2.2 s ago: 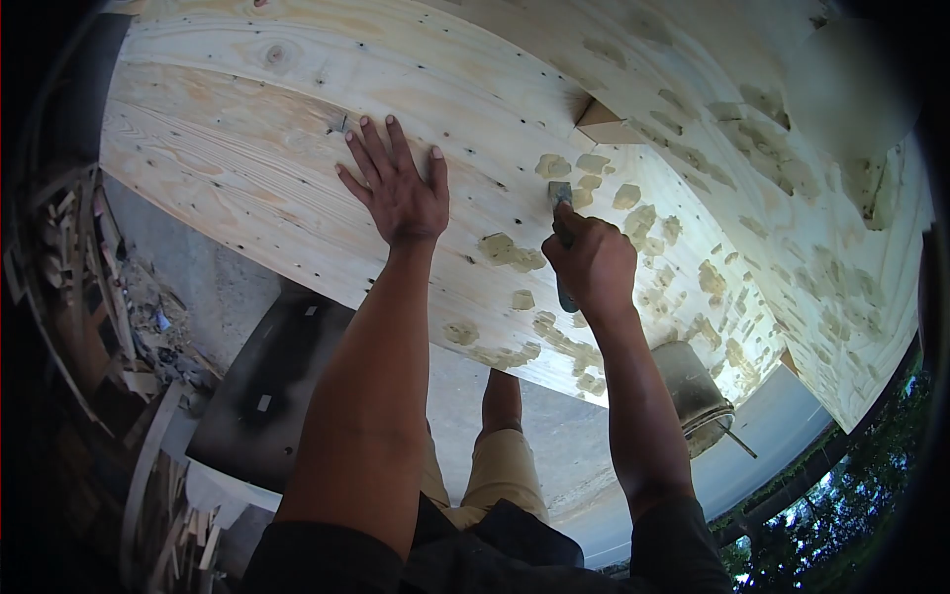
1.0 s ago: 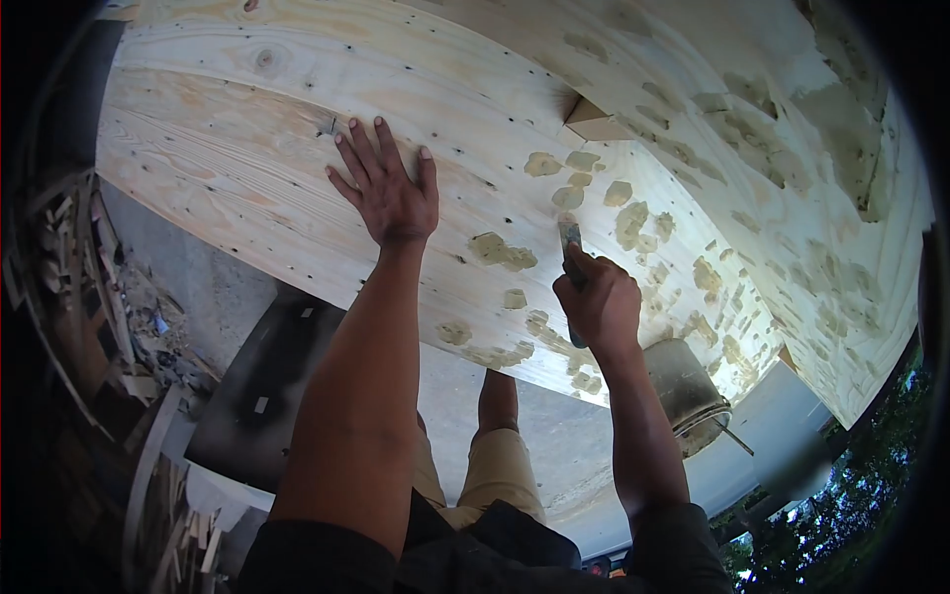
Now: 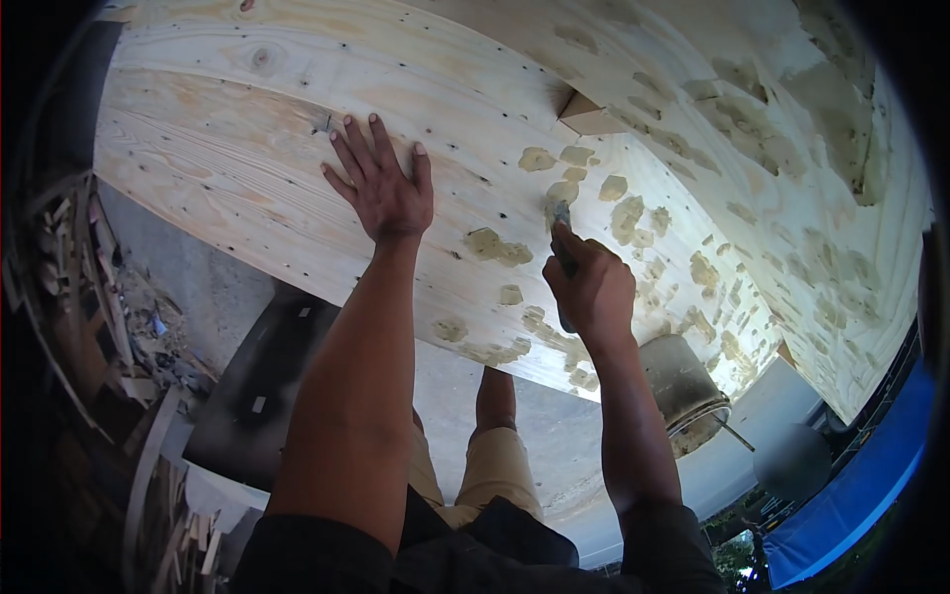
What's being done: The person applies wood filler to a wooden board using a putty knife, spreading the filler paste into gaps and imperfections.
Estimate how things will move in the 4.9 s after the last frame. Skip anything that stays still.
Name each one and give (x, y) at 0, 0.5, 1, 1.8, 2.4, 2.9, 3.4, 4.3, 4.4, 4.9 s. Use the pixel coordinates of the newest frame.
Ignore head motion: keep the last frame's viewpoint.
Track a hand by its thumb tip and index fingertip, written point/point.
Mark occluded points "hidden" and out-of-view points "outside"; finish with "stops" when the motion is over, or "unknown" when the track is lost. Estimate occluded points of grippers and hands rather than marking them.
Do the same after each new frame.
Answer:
putty knife with green handle: (563, 252) (565, 293) (581, 300) (588, 326) (693, 435) (705, 454) (719, 476) (609, 184) (607, 173) (581, 187)
right hand: (555, 264)/(559, 227) (564, 295)/(566, 265) (570, 308)/(583, 276) (585, 335)/(587, 299) (697, 450)/(696, 443) (658, 420)/(660, 414) (726, 470)/(718, 454) (598, 185)/(605, 175) (599, 171)/(607, 164) (571, 186)/(579, 173)

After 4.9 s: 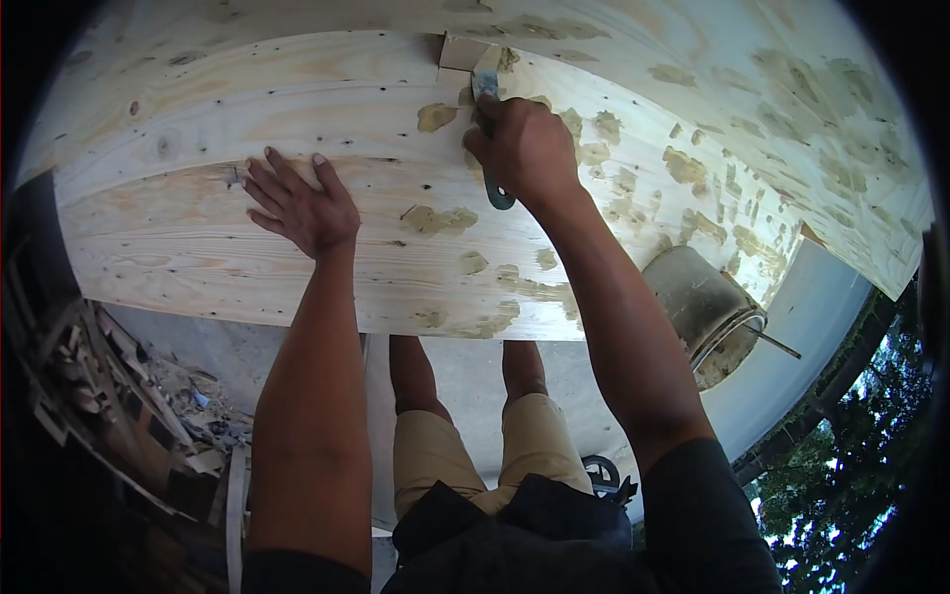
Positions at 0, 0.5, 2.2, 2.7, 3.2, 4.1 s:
putty knife with green handle: (488, 125) (508, 103) (509, 79) (540, 73) (544, 69) (535, 100)
right hand: (474, 128)/(483, 110) (504, 113)/(512, 103) (540, 91)/(505, 69) (557, 84)/(519, 65) (544, 75)/(518, 55) (541, 122)/(526, 89)

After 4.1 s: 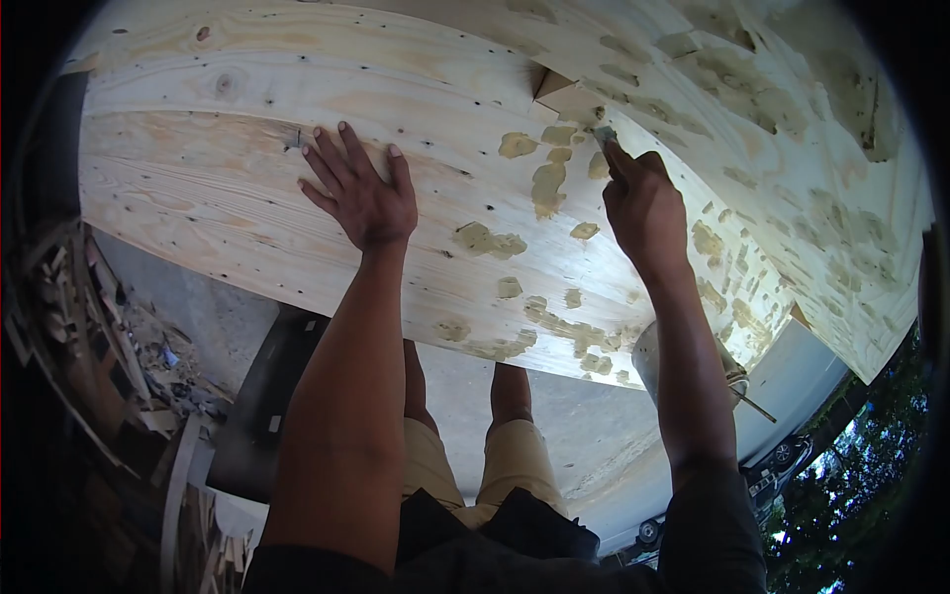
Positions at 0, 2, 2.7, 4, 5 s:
putty knife with green handle: (615, 159) (533, 166) (534, 163) (536, 161) (531, 177)
right hand: (616, 180)/(608, 147) (518, 166)/(531, 142) (525, 154)/(542, 133) (530, 158)/(547, 132) (517, 176)/(529, 154)

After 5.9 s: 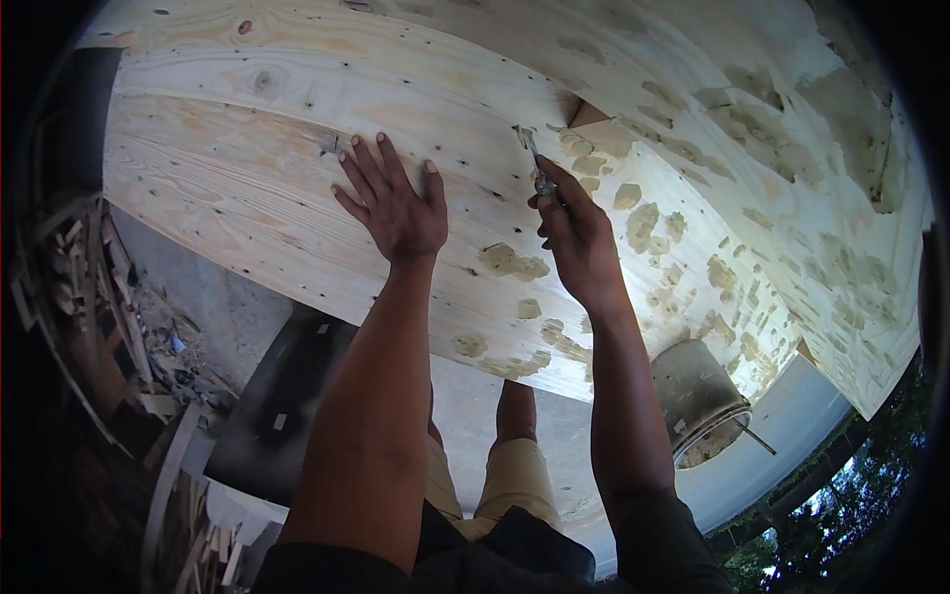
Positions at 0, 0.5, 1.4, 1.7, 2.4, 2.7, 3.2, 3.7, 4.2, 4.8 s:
putty knife with green handle: (540, 177) (530, 188) (570, 224) (574, 249) (742, 441) (711, 446) (709, 449) (708, 452) (707, 455) (656, 383)
right hand: (545, 203)/(542, 167) (521, 209)/(526, 178) (562, 246)/(566, 209) (572, 271)/(575, 235) (734, 456)/(743, 425) (713, 460)/(714, 453) (702, 435)/(698, 440) (691, 428)/(687, 432) (712, 463)/(710, 451) (660, 398)/(654, 364)

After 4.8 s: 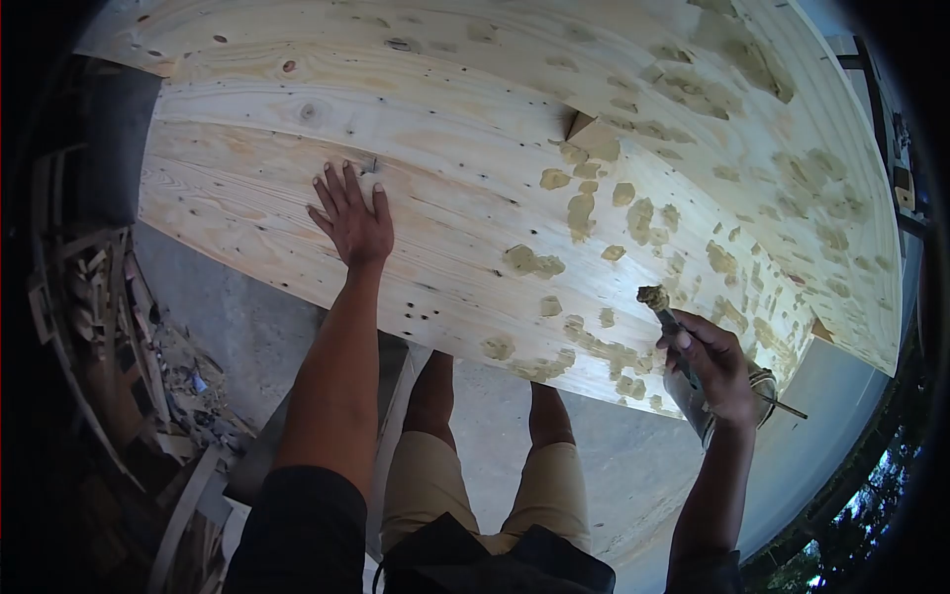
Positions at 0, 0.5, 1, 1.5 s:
putty knife with green handle: (671, 327) (572, 204) (550, 147) (544, 161)
right hand: (677, 336)/(666, 313) (571, 220)/(572, 197) (542, 149)/(560, 131) (537, 152)/(554, 144)

